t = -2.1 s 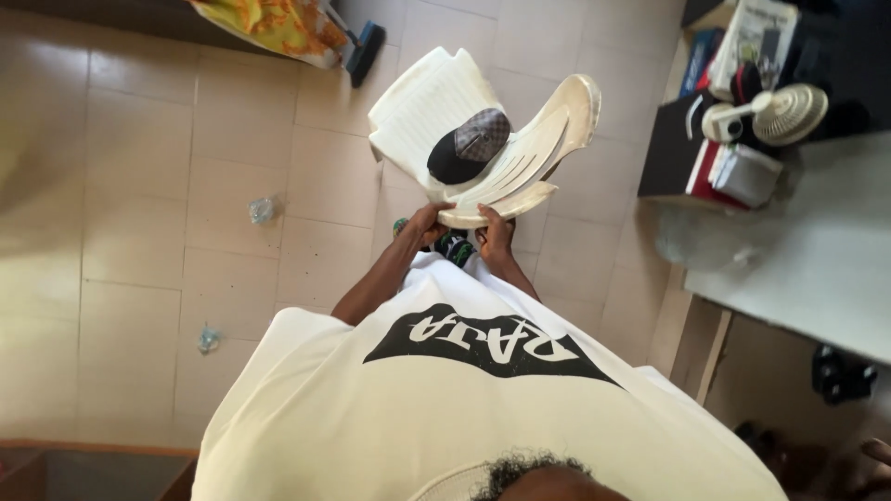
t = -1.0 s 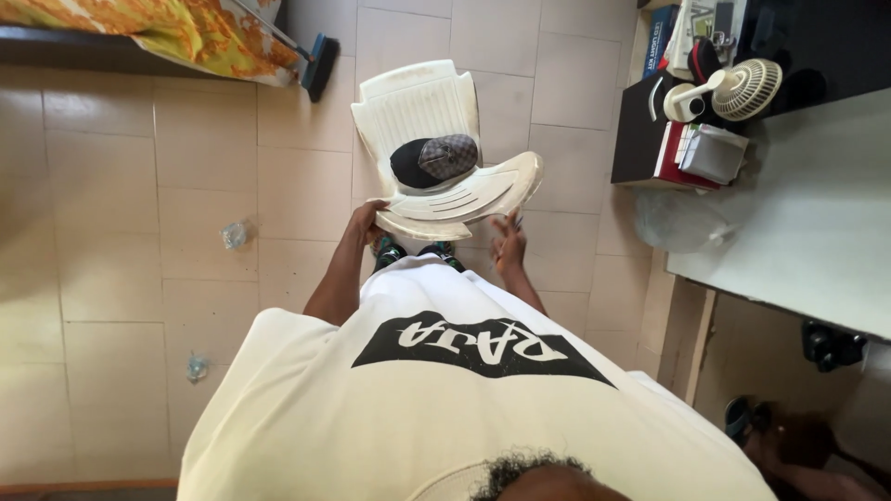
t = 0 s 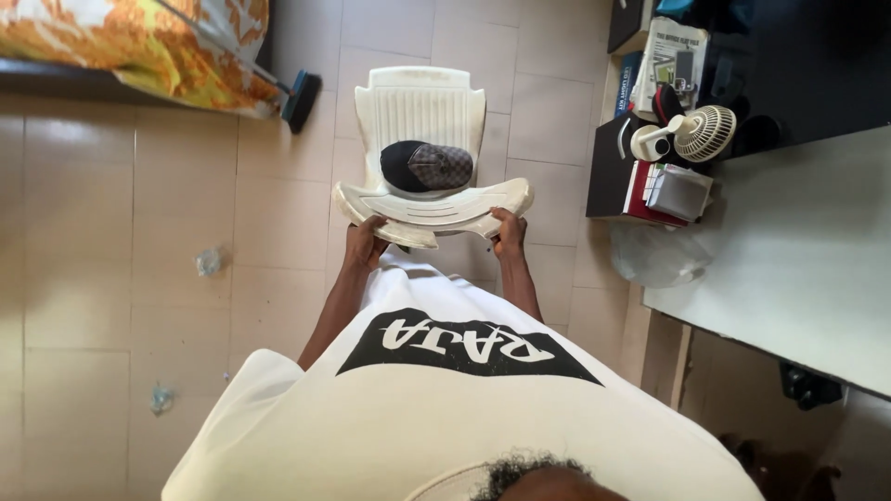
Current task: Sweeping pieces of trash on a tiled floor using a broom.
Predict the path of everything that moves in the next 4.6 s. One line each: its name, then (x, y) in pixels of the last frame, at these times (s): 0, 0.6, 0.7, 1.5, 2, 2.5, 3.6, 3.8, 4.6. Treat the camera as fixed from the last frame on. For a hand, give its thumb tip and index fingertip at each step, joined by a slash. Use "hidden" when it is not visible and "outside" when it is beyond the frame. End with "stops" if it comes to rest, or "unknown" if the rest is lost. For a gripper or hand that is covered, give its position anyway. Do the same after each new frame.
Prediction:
white plastic chair: (426, 156) (461, 67) (467, 53) outside outside outside outside stops
left hand: (380, 217)/(384, 215) (403, 99)/(407, 103) (408, 79)/(411, 80) outside outside outside outside outside outside
right hand: (494, 209)/(495, 204) (523, 106)/(527, 105) (529, 92)/(534, 93) outside outside outside outside outside outside

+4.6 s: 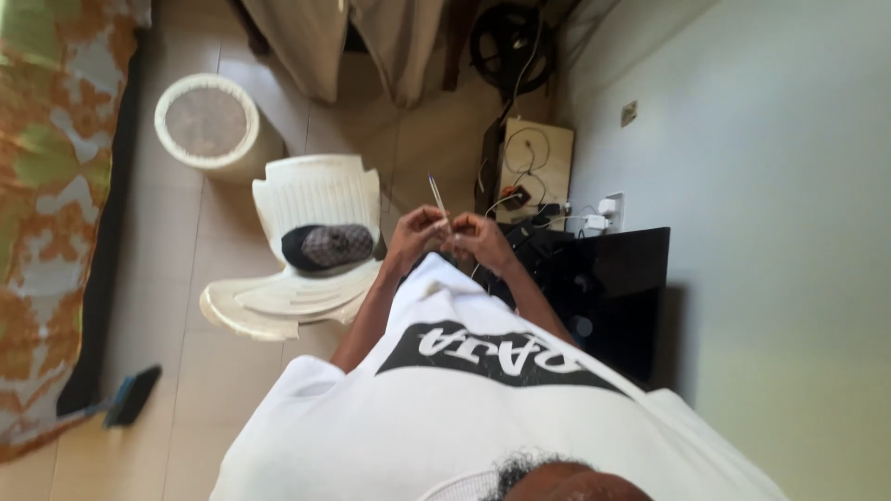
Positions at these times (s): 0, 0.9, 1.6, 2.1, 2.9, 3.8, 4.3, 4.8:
ballpoint pen: (439, 199) (407, 15) outside outside outside outside outside outside
left hand: (443, 224)/(446, 218) (415, 46)/(418, 44) outside outside outside outside outside outside
right hand: (450, 235)/(449, 230) (422, 55)/(420, 50) outside outside outside outside outside outside

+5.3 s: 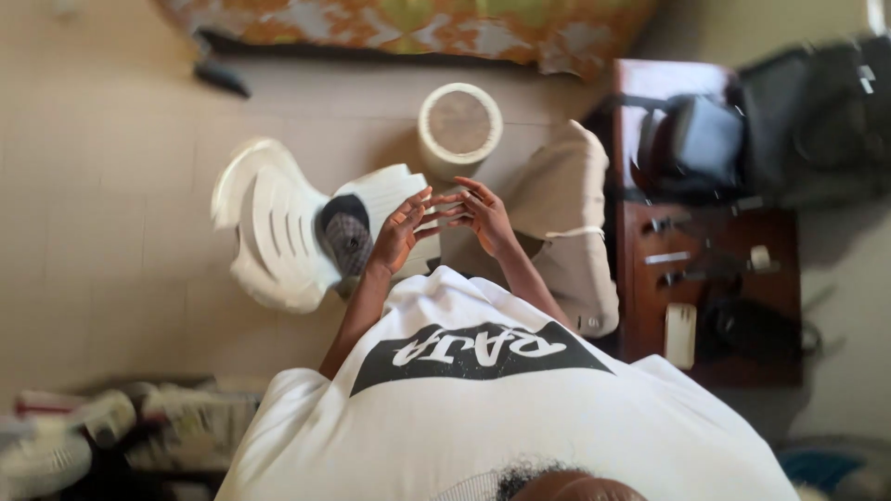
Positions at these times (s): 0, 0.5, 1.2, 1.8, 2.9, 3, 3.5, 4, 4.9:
left hand: (419, 206)/(428, 189) (368, 241)/(373, 227) (215, 335)/(219, 317) (123, 414)/(129, 394) outside outside outside outside outside
right hand: (466, 191)/(455, 178) (396, 216)/(382, 213) (229, 304)/(220, 308) (99, 373)/(95, 382) outside outside outside outside outside

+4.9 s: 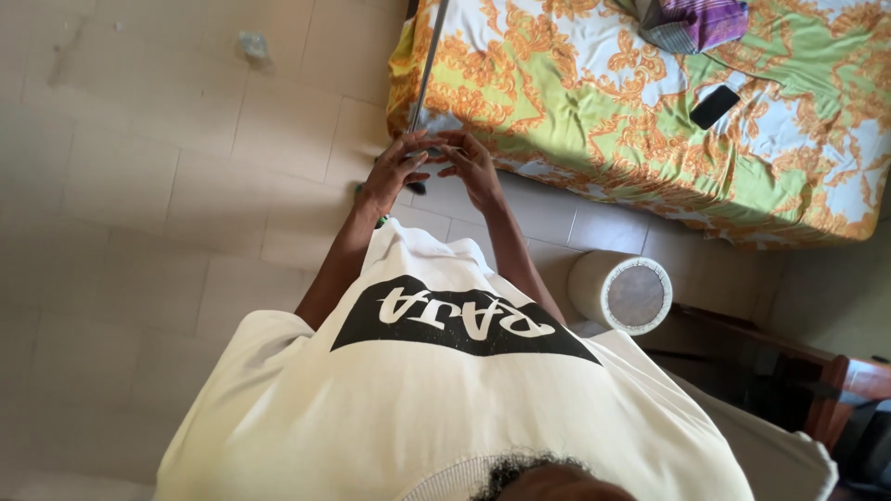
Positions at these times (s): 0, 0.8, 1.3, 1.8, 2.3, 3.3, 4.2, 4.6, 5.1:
long-handled broom with blue head: (430, 63) (455, 43) (469, 55) (451, 190) (468, 236) (445, 208) (416, 186) (392, 170) (417, 157)
left hand: (423, 157)/(425, 133) outside (473, 16)/(470, 15) (446, 161)/(454, 154) (470, 238)/(461, 234) (425, 200)/(421, 197) (374, 174)/(372, 170) (362, 163)/(363, 158) (392, 158)/(390, 151)
right hand: (445, 147)/(441, 134) outside outside (448, 123)/(449, 122) (451, 221)/(463, 224) (437, 213)/(430, 224) (304, 180)/(332, 194) (263, 158)/(285, 163) (349, 69)/(354, 78)

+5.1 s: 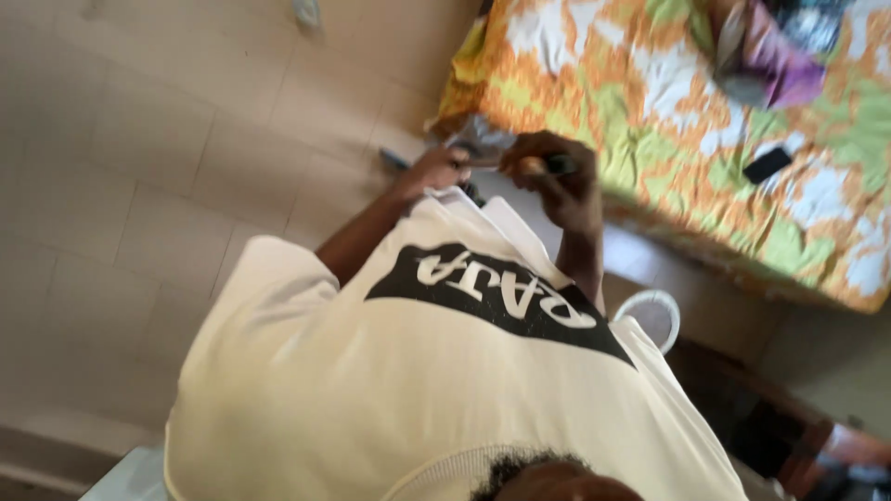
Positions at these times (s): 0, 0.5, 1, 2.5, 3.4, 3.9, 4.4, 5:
long-handled broom with blue head: (473, 163) (494, 128) (477, 159) (386, 156) (403, 59) (370, 49) (358, 89) (308, 83)
left hand: (469, 181)/(468, 173) (485, 116)/(481, 118) (466, 142)/(461, 149) (388, 159)/(388, 153) (398, 92)/(400, 84) (378, 50)/(388, 58) (364, 114)/(362, 108) (331, 71)/(334, 70)
right hand: (521, 163)/(517, 165) (557, 195)/(559, 185) (535, 181)/(527, 179) (406, 139)/(420, 146) outside (400, 86)/(384, 77) (348, 15)/(364, 35) (312, 139)/(315, 117)

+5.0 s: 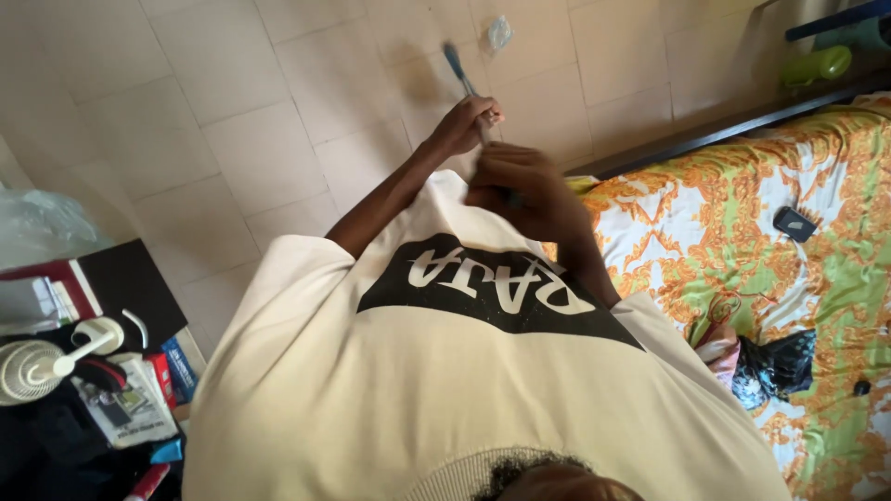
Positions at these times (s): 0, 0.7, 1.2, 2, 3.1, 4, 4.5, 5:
long-handled broom with blue head: (482, 128) (424, 132) (448, 118) (535, 40) (541, 22) outside (414, 18) outside
left hand: (491, 115)/(492, 117) (448, 119)/(453, 125) (449, 120)/(445, 121) (519, 61)/(521, 52) (512, 46)/(512, 41) (476, 12)/(469, 16) (435, 48)/(440, 42) (462, 2)/(459, 3)
right hand: (468, 202)/(484, 192) (393, 195)/(394, 192) (474, 121)/(488, 130) (604, 36)/(613, 30) outside outside (406, 4)/outside outside

